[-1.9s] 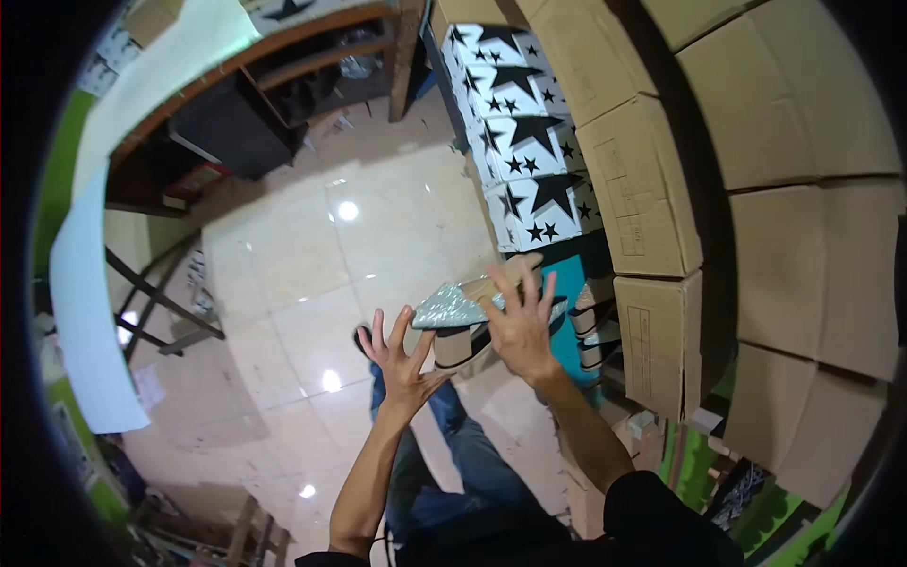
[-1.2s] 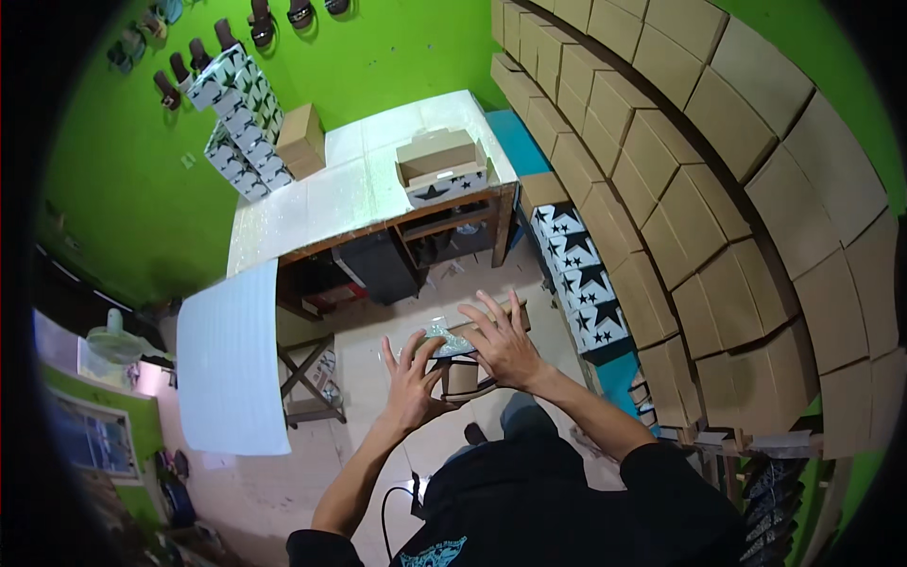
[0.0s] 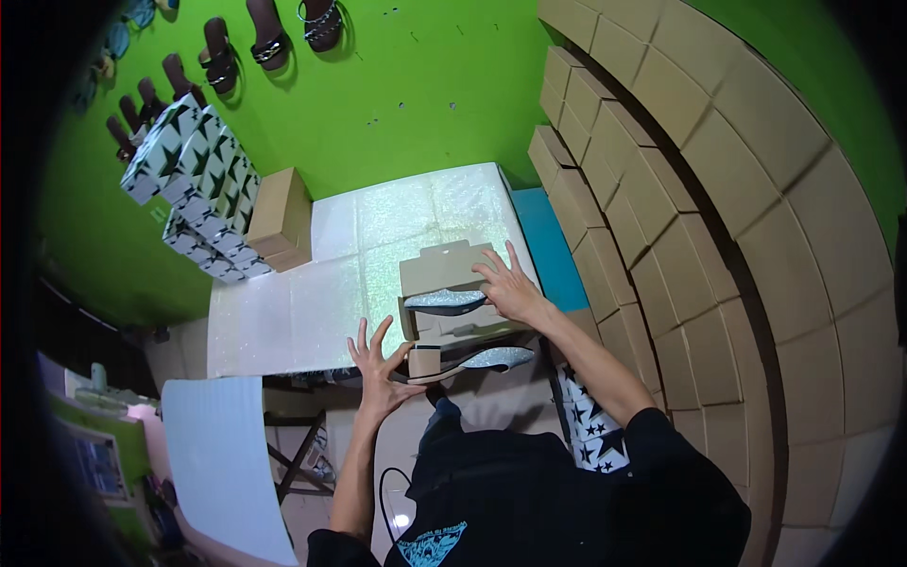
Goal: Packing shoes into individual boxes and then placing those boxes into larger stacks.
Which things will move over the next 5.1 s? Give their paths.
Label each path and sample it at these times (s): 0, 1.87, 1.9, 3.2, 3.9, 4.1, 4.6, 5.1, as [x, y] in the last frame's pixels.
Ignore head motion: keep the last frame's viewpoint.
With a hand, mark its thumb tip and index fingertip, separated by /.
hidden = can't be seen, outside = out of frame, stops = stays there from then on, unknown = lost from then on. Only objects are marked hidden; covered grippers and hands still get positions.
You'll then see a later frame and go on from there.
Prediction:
silver glitter heeled sandal: [465, 364] [445, 313] [447, 314] [455, 312] stops
left hand: [426, 392]/[414, 348] [426, 337]/[407, 305] [425, 341]/[407, 308] [400, 334]/[386, 314] [424, 333]/[403, 311] [420, 315]/[401, 294] [425, 307]/[403, 288] [410, 306]/[393, 287]
right hand: [492, 301]/[490, 294] [479, 313]/[474, 296] [479, 314]/[475, 297] [499, 311]/[517, 280] [491, 307]/[500, 289] [488, 303]/[502, 279] [451, 247]/[462, 233] [454, 250]/[460, 248]

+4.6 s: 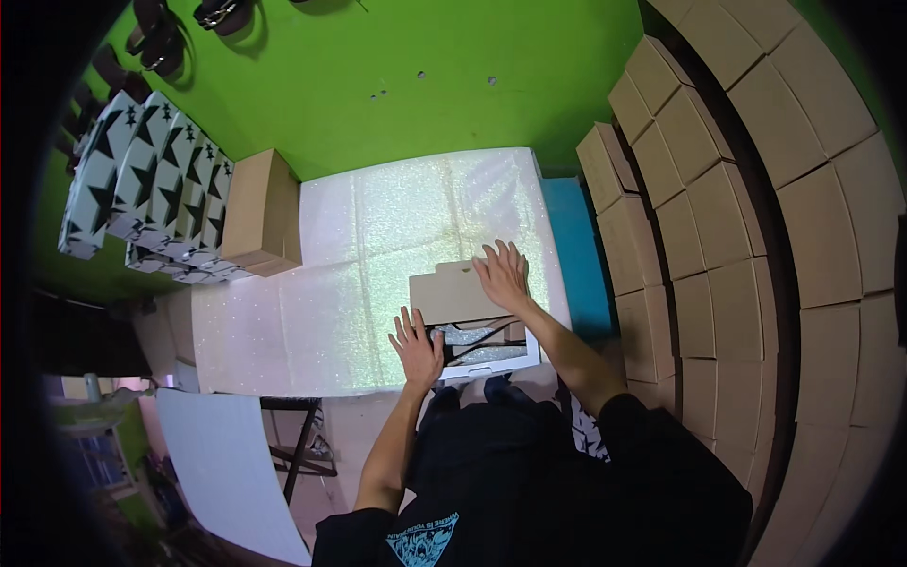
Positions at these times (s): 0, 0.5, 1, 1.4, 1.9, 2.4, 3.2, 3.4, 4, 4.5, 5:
white shoebox with black stars: [476, 332] [473, 335] [474, 346] [475, 345] [476, 344] [475, 344] [475, 345] [474, 343] [470, 341] [466, 406] [495, 512]
left hand: [438, 334]/[413, 309] [423, 335]/[402, 311] [430, 370]/[418, 341] [467, 360]/[475, 337] [466, 370]/[460, 347] [472, 379]/[455, 344] [468, 374]/[463, 341] [463, 376]/[458, 336] [461, 376]/[456, 318] [440, 433]/[445, 379] [464, 528]/[474, 493]
right hand: [473, 266]/[486, 245] [481, 283]/[487, 279] [486, 368]/[486, 355] [485, 350]/[486, 339] [483, 372]/[487, 359] [483, 374]/[484, 357] [482, 374]/[484, 361] [483, 375]/[482, 356] [488, 371]/[491, 330] [478, 430]/[483, 400] [502, 526]/[507, 509]

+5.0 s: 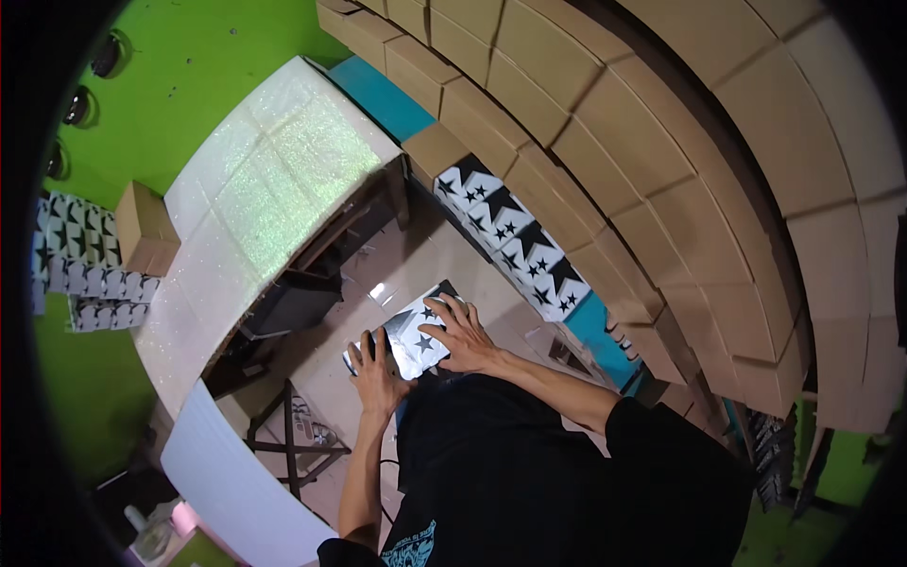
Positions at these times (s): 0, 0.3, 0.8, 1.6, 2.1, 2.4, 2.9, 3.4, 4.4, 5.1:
white shoebox with black stars: [410, 337] [451, 391] [526, 425] [574, 342] [580, 332] [588, 326] [585, 321] [587, 328] [587, 328] hidden
left hand: [409, 387]/[380, 330] [448, 422]/[418, 377] [523, 445]/[494, 412] [581, 361]/[551, 340] [580, 352]/[569, 325] [583, 351]/[581, 323] [564, 341]/[569, 319] [552, 364]/[556, 336] [310, 408]/[261, 395] [193, 326]/[163, 312]
right hand: [443, 361]/[423, 329] [480, 402]/[461, 375] [548, 425]/[531, 406] [585, 355]/[571, 339] [585, 358]/[579, 334] [581, 347]/[584, 326] [574, 347]/[575, 326] [574, 358]/[577, 333] [324, 386]/[304, 355] [183, 288]/[165, 265]

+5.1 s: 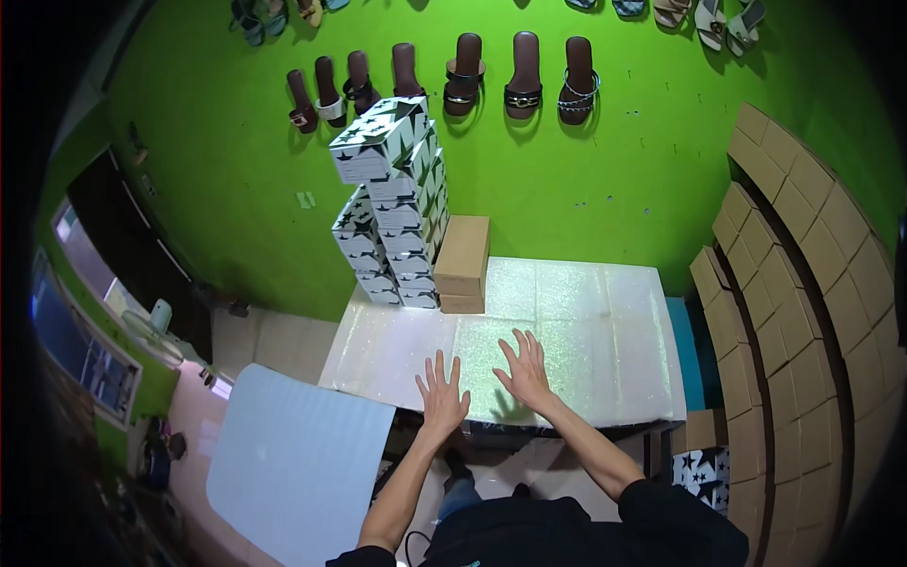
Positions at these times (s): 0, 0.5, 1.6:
plain brown cardboard shoebox: [462, 255] [467, 257] [528, 272]
left hand: [466, 395]/[455, 358] [450, 339]/[448, 307] [516, 334]/[525, 274]
right hand: [497, 370]/[503, 340] [464, 300]/[472, 267] [543, 322]/[547, 274]

